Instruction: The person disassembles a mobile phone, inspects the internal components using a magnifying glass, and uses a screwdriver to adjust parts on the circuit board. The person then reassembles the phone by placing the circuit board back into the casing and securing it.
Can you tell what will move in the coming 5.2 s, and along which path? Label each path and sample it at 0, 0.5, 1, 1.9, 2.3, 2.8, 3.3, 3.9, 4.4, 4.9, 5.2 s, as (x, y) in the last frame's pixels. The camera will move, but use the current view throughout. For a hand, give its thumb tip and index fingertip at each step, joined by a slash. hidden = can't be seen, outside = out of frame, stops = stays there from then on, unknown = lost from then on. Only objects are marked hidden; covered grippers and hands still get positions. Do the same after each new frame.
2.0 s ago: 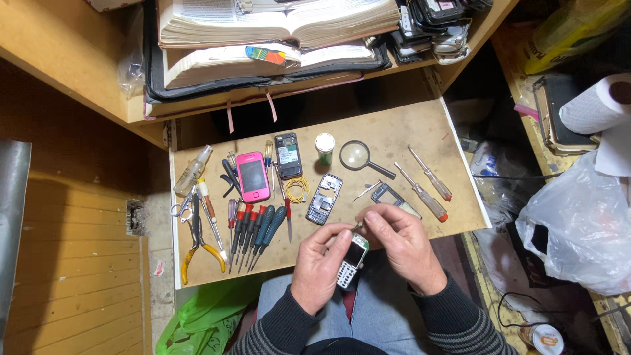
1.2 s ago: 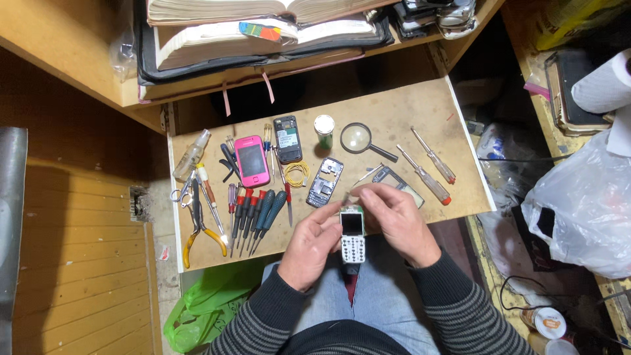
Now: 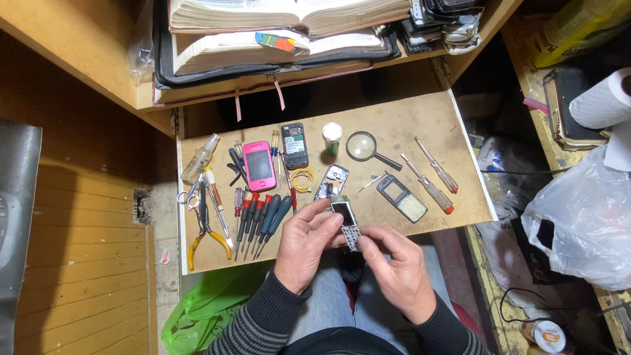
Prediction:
phone circuit board with screen and keypad: (347, 225) (341, 227) (338, 230) (340, 232) (347, 241) (352, 244) (352, 243) (349, 241) (345, 228) (341, 217) (340, 216)
thin metal pick tool: (371, 183) (371, 183) (371, 183) (371, 183) (371, 183) (371, 183) (371, 183) (371, 183) (371, 183) (365, 190) (362, 195)
left hand: (338, 219)/(336, 200) (323, 216)/(342, 195) (319, 213)/(343, 197) (323, 214)/(346, 198) (333, 221)/(352, 201) (337, 224)/(361, 211) (337, 225)/(360, 219) (333, 221)/(359, 216) (333, 210)/(353, 210) (328, 201)/(346, 197) (328, 201)/(345, 194)
right hand: (362, 242)/(357, 234) (342, 260)/(357, 232) (333, 265)/(352, 238) (334, 271)/(356, 247) (361, 230)/(360, 220) (369, 227)/(366, 220) (369, 229)/(369, 226) (381, 227)/(377, 221) (409, 198)/(411, 184) (365, 178)/(372, 179) (380, 188)/(373, 184)

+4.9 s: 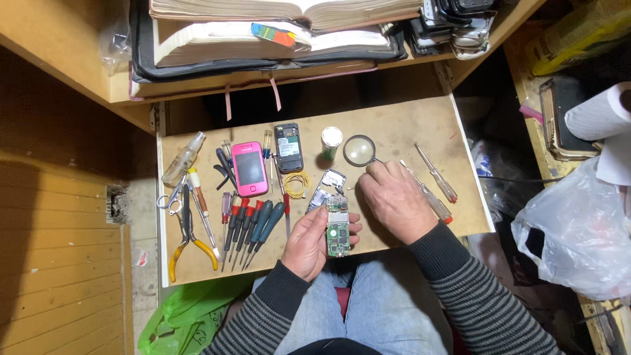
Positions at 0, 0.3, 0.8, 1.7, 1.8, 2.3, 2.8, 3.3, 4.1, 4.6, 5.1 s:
thin metal pick tool: (366, 200) (362, 205) (355, 213) stops
right hand: (363, 186)/(371, 188) (381, 200)/(373, 195) (361, 220)/(357, 210) (363, 218)/(359, 210) (361, 219)/(356, 210) (362, 222)/(356, 211) (363, 222)/(358, 214) (362, 225)/(357, 214) (366, 218)/(362, 210) (363, 218)/(359, 212) (357, 224)/(360, 217)

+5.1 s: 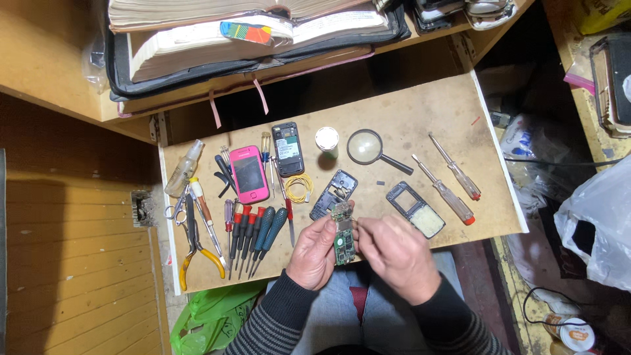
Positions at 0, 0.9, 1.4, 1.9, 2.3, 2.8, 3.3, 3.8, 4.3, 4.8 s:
left hand: (334, 223)/(350, 205) (324, 220)/(348, 207) (324, 219)/(348, 206) (322, 218)/(349, 209) (323, 219)/(348, 208) (320, 218)/(350, 218) (321, 217)/(352, 224) (322, 218)/(353, 226) (320, 218)/(349, 220) (320, 218)/(347, 222)

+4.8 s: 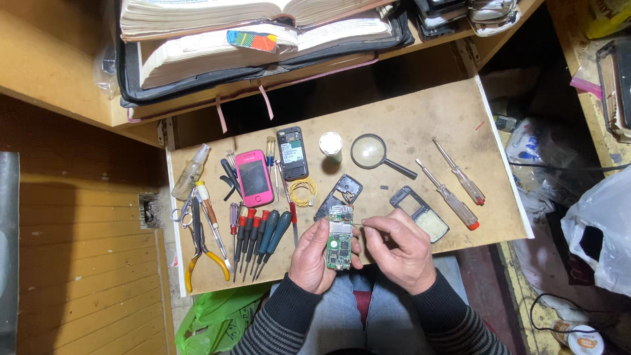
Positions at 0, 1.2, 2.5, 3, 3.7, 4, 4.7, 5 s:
left hand: (323, 221)/(350, 225) (326, 222)/(351, 211) (328, 222)/(353, 213) (329, 222)/(354, 213) (328, 221)/(352, 210) (326, 221)/(351, 208) (331, 230)/(353, 215) (332, 232)/(353, 219)

